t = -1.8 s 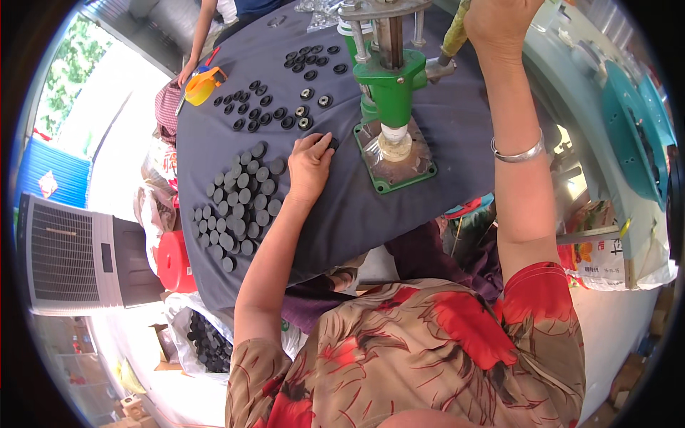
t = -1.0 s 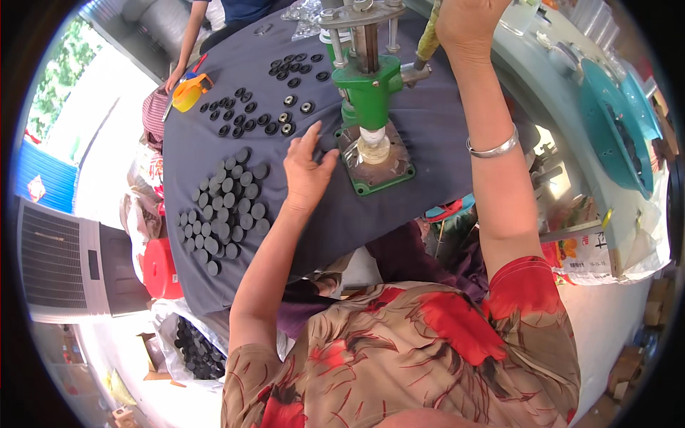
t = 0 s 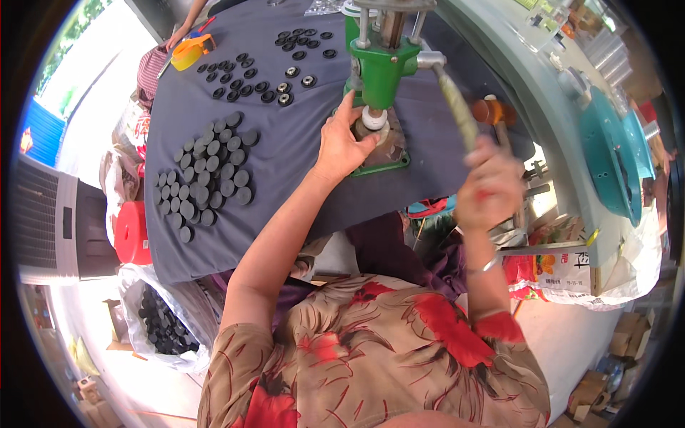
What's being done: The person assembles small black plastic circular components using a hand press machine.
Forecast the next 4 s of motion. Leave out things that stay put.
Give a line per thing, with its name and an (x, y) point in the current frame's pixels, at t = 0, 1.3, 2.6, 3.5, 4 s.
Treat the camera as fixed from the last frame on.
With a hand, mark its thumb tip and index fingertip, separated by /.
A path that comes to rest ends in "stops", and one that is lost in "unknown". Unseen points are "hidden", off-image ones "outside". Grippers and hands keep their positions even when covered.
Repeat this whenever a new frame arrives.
press lever with red knob: (458, 107) (452, 26) (457, 27) hidden hidden
left hand: (371, 137)/(351, 92) (268, 107)/(267, 95) (289, 128)/(290, 121) (290, 100)/(286, 92) (288, 106)/(283, 94)
right hand: (494, 195)/(489, 180) outside outside unknown

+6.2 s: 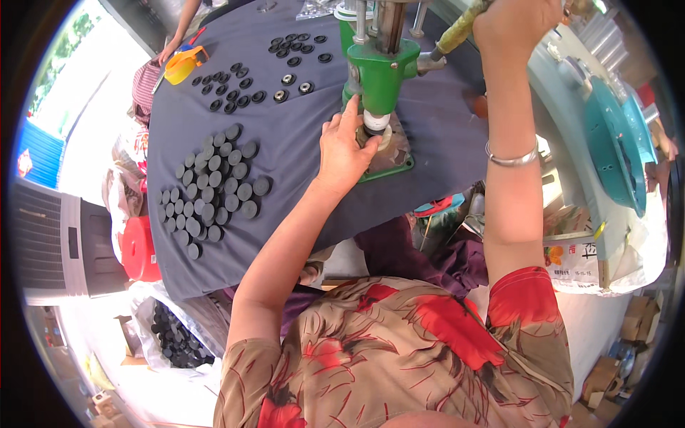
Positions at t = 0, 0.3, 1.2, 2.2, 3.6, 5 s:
press lever with red knob: (458, 30) (473, 53) (467, 97) (457, 115) (459, 25) (459, 21)
left hand: (376, 140)/(355, 94) (375, 135)/(354, 91) (378, 135)/(358, 86) (376, 142)/(349, 91) (255, 99)/(260, 91) (303, 89)/(291, 76)
right hand: outside (572, 42)/(551, 23) (539, 165)/(517, 153) (495, 193)/(482, 185) outside outside

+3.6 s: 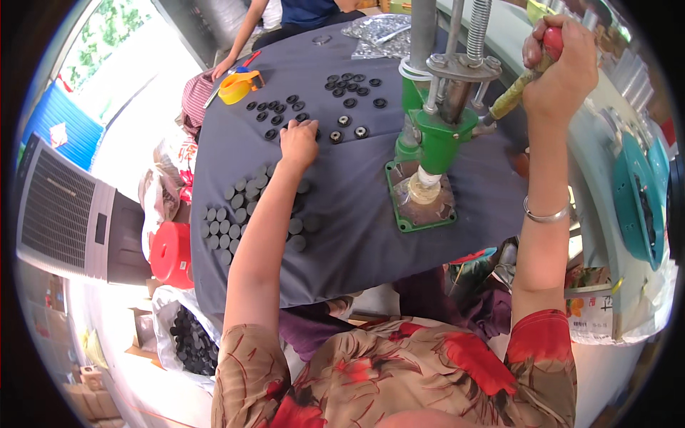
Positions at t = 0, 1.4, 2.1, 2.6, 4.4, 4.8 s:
black plastic cap: hidden hidden hidden (315, 147) (338, 135) (337, 134)
left hand: (311, 136)/(316, 129) (356, 132)/(345, 117) (356, 128)/(343, 112) (373, 146)/(361, 125) (338, 140)/(338, 128) (341, 141)/(338, 126)

